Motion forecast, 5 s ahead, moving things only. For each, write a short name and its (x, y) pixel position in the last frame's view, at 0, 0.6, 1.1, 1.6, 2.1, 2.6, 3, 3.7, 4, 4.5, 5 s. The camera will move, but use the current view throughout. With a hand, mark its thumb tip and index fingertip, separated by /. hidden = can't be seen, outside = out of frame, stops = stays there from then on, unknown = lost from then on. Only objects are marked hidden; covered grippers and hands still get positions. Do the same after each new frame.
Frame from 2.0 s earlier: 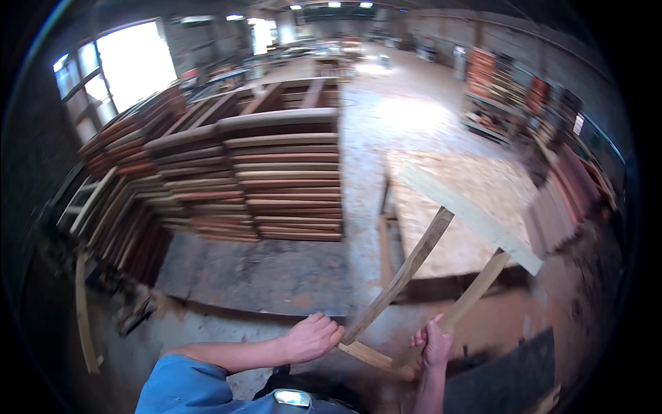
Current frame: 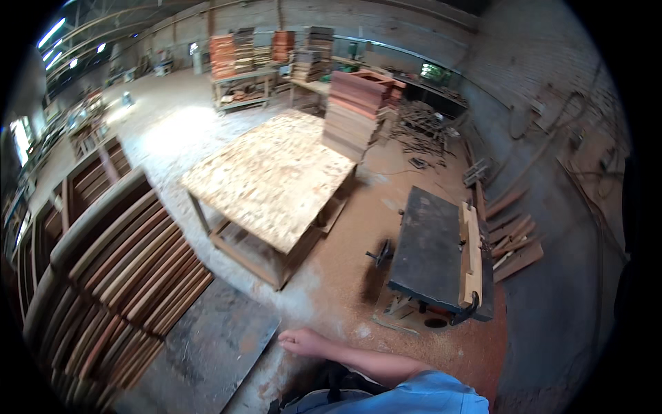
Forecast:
reddish wooden chair frame with drilled rail: (364, 79) (364, 79) (364, 79) (371, 86) (376, 101) (381, 149) (386, 228) (409, 280) (411, 280) (414, 273) (413, 268)
left hand: outside (316, 251)/(309, 244) (359, 117)/(355, 105) (364, 92)/(368, 86) (387, 120)/(385, 111) (386, 179)/(393, 166) (346, 183)/(340, 184) (368, 269)/(360, 280) (370, 266)/(365, 283) (371, 258)/(369, 277) (370, 253)/(369, 271)
right hand: (281, 344)/(279, 338) (384, 284)/(383, 283) (422, 274)/(418, 277) (407, 280)/(406, 284) (401, 176)/(404, 177) (411, 177)/(403, 174) (448, 231)/(439, 234) (428, 295)/(430, 299) (434, 291)/(437, 299) (437, 281)/(440, 290) (438, 275)/(441, 284)

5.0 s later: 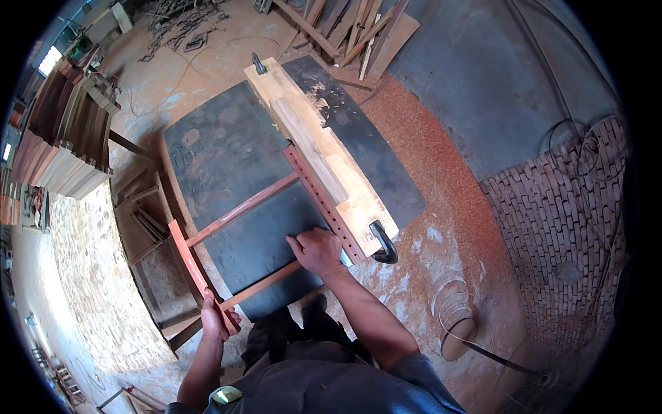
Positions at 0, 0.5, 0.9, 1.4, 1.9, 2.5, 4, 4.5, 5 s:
reddish wooden chair frame with drilled rail: (255, 244) (249, 231) (243, 218) (235, 200) (229, 185) (222, 170) (210, 146) (199, 139) (158, 138)
left hand: (203, 289)/(225, 303) (196, 279)/(219, 294) (191, 270)/(213, 284) (183, 253)/(205, 269) (177, 238)/(197, 256) (171, 223)/(190, 239) (159, 194)/(178, 209) (159, 182)/(174, 194) (143, 226)/(156, 227)
right hand: (290, 239)/(305, 248) (283, 228)/(298, 237) (276, 216)/(289, 225) (266, 201)/(280, 209) (258, 186)/(271, 195) (249, 170)/(262, 178) (233, 141)/(244, 149) (227, 136)/(239, 140) (181, 196)/(192, 200)

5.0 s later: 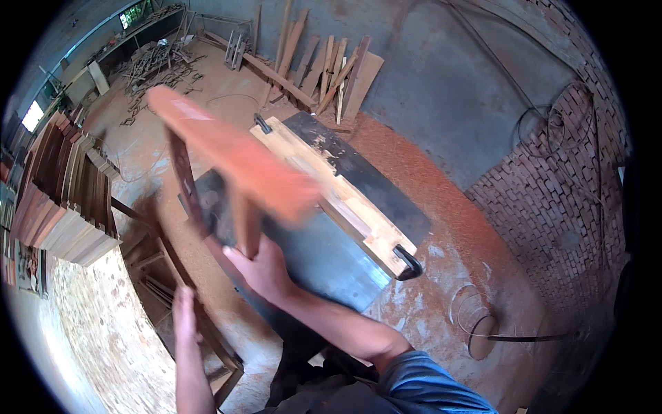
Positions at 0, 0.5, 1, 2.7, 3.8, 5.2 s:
reddish wooden chair frame with drilled rail: (217, 197) (295, 307) (310, 300) (289, 280) (272, 257) (246, 225)
left hand: (180, 287)/(191, 288) (247, 348)/(252, 354) (250, 339)/(266, 344) (230, 313)/(244, 322) (211, 289)/(225, 295) (188, 253)/(199, 260)
right hand: (232, 252)/(243, 255) (325, 344)/(332, 350) (337, 303)/(348, 304) (313, 273)/(330, 280) (291, 250)/(305, 258) (262, 215)/(274, 223)

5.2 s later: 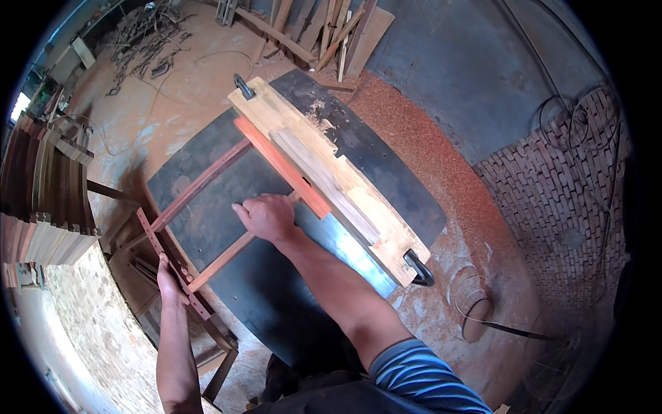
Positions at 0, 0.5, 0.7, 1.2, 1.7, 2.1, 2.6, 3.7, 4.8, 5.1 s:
reddish wooden chair frame with drilled rail: (221, 217) (212, 203) (210, 199) (205, 189) (204, 283) (233, 364) outside outside hidden hidden
left hand: (161, 252)/(174, 259) (155, 241)/(165, 249) (153, 237)/(163, 245) (150, 223)/(162, 233) (199, 353)/(199, 355) (305, 401)/(295, 400) outside outside (53, 299)/(42, 294) unknown
right hand: (238, 207)/(254, 216) (227, 194)/(242, 202) (225, 190)/(239, 198) (216, 181)/(233, 186) (233, 287)/(231, 297) (267, 357)/(268, 348) outside (327, 395)/(320, 390) (278, 347)/(279, 332) (255, 351)/(261, 337)

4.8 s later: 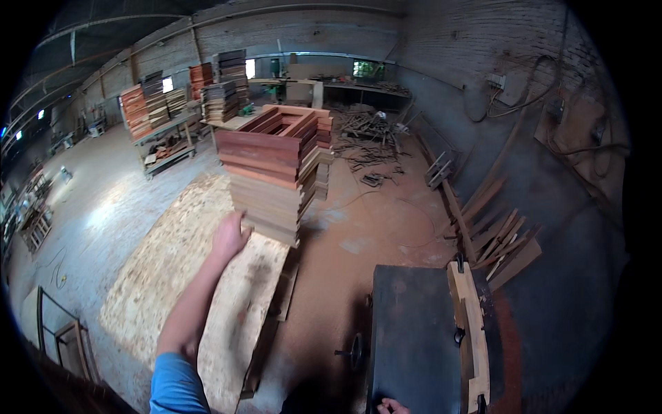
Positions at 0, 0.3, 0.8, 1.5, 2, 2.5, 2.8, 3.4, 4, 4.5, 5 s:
reddish wooden chair frame with one dark crossbar: (273, 124) (278, 127) (279, 153) (329, 331) (380, 402) (390, 396) (391, 392) (391, 380) (390, 367) (390, 357) (390, 345)
left hand: (250, 229)/(243, 213) (259, 153)/(263, 135) (296, 196)/(290, 180) (257, 281)/(249, 250) (324, 409)/(318, 413) (337, 407)/outside (333, 403)/outside (334, 389)/(334, 403) (331, 374)/(334, 389) (340, 362)/(341, 377) (345, 349)/(344, 361)
right hand: (380, 406)/(382, 400) (368, 398)/(371, 394) (343, 316)/(356, 305) (400, 346)/(392, 349) (455, 383)/(461, 380) (424, 409)/outside (426, 403)/(430, 411) (429, 388)/(434, 398) (428, 375)/(434, 385) (427, 364)/(432, 374) (428, 350)/(433, 361)

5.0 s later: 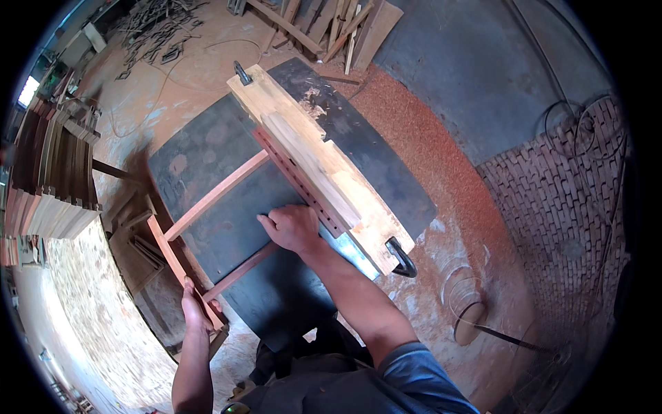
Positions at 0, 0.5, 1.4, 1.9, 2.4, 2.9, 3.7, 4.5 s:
reddish wooden chair frame with one dark crossbar: (233, 228) (222, 213) (209, 192) (202, 182) (195, 171) (165, 199) (286, 289) (265, 271)
left hand: (185, 278)/(201, 285) (174, 260)/(190, 267) (163, 238)/(176, 246) (158, 227)/(170, 235) (153, 211)/(167, 221) (154, 276)/(167, 273) (235, 334)/(247, 335) (213, 317)/(236, 325)
right hand: (262, 218)/(281, 226) (249, 200)/(266, 208) (233, 177)/(248, 184) (225, 164)/(240, 172) (216, 164)/(233, 164) (181, 244)/(191, 246) (317, 294)/(327, 291) (296, 269)/(314, 277)

